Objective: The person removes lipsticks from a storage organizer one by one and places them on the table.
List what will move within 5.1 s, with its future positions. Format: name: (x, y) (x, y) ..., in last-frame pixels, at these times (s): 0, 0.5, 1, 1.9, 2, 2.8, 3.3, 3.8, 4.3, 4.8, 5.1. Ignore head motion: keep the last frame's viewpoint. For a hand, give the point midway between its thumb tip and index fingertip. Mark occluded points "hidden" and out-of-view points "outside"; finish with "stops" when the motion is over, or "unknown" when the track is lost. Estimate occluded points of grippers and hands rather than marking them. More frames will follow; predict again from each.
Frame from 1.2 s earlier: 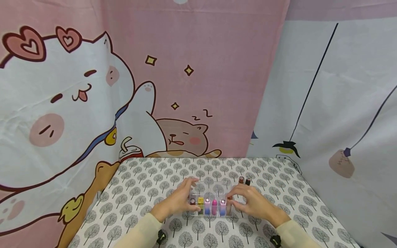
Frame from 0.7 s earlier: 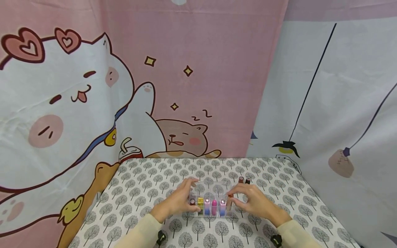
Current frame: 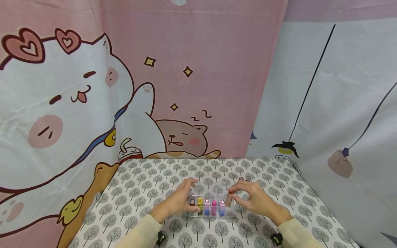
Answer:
rose-gold lipstick: (229, 200) (230, 197) (231, 194) (241, 188) (243, 188) (251, 187) (254, 185) stops
right hand: (235, 195) (235, 193) (238, 190) (248, 185) (250, 184) (258, 183) (260, 181) stops

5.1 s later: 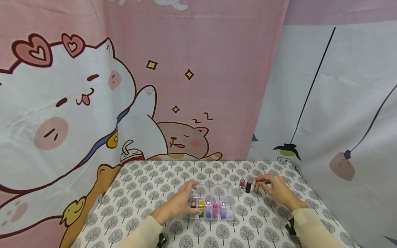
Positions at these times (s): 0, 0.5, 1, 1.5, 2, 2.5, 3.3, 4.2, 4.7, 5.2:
right hand: (262, 183) (262, 183) (263, 182) (265, 180) (265, 181) (255, 183) (237, 195) (227, 203) stops

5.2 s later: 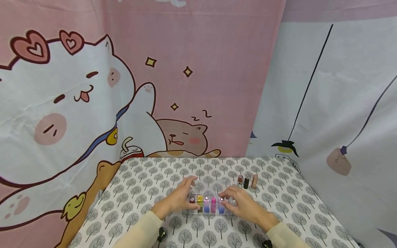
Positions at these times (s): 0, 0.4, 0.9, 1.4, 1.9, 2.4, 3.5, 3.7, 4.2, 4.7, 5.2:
pink-and-blue gradient lipstick: (221, 206) (221, 206) (221, 206) (222, 205) (221, 201) (224, 195) (234, 184) (237, 182) (245, 177) (253, 173) (261, 169)
right hand: (225, 201) (224, 201) (225, 201) (225, 200) (226, 196) (229, 191) (240, 179) (244, 177) (253, 172) (260, 167) (268, 164)

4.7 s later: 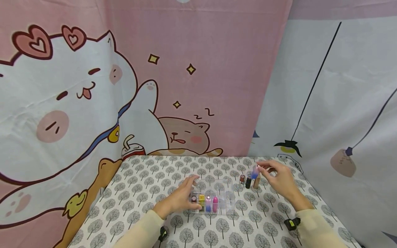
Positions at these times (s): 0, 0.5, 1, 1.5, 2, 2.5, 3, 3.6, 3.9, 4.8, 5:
pink-and-blue gradient lipstick: (256, 173) (264, 169) (268, 171) (268, 175) (267, 179) (266, 182) stops
right hand: (263, 167) (271, 165) (275, 165) (275, 169) (273, 173) (272, 176) (272, 177) (271, 177) (271, 177) (267, 170) (265, 169)

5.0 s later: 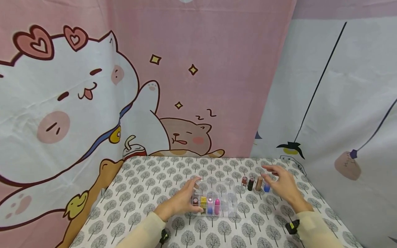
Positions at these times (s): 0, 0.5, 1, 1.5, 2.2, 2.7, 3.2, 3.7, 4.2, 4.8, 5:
right hand: (267, 171) (261, 171) (254, 174) (245, 180) (234, 190) (229, 197) (225, 200) (222, 203) stops

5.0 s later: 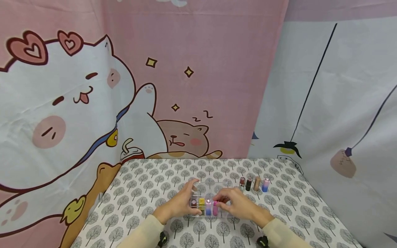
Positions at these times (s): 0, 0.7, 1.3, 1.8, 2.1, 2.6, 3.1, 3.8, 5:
hot pink lipstick: (215, 208) (215, 208) (218, 203) (219, 199) (221, 196) (226, 190) (231, 186) (237, 182) (245, 185)
right hand: (219, 205) (220, 204) (223, 201) (224, 196) (227, 193) (232, 187) (238, 183) (244, 179) (251, 182)

